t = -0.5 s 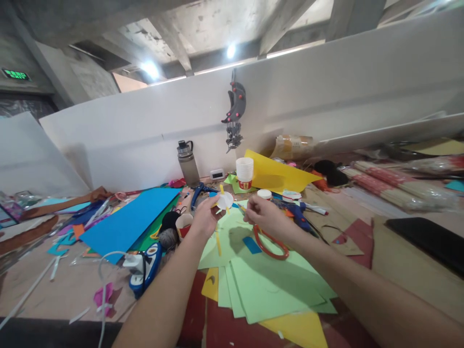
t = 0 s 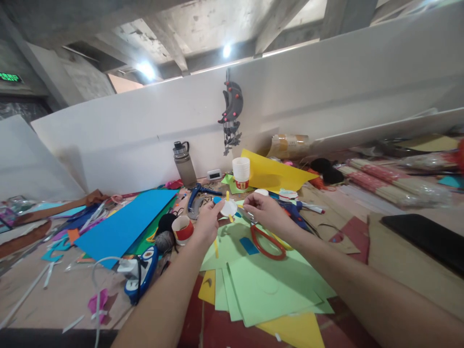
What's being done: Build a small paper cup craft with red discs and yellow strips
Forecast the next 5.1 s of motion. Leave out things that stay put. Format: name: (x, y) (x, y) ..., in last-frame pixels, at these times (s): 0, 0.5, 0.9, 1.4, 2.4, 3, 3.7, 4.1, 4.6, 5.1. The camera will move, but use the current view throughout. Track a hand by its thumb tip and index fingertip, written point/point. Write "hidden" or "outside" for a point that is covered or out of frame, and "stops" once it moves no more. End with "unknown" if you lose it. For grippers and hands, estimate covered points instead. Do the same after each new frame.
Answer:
left hand: (226, 200)/(227, 202) (232, 204)/(230, 202) (238, 209)/(233, 202) (240, 212)/(234, 207) (238, 211)/(226, 203) (240, 211)/(229, 203) (239, 210)/(230, 201) (236, 208)/(228, 201) (235, 207)/(228, 200) (227, 208)/(229, 203)
right hand: (244, 206)/(245, 208) (244, 208)/(245, 210) (244, 210)/(243, 212) (243, 213)/(241, 214) (239, 213)/(239, 213) (239, 211)/(238, 211) (242, 210)/(242, 213) (243, 209)/(241, 209) (243, 209)/(241, 210) (251, 195)/(250, 199)

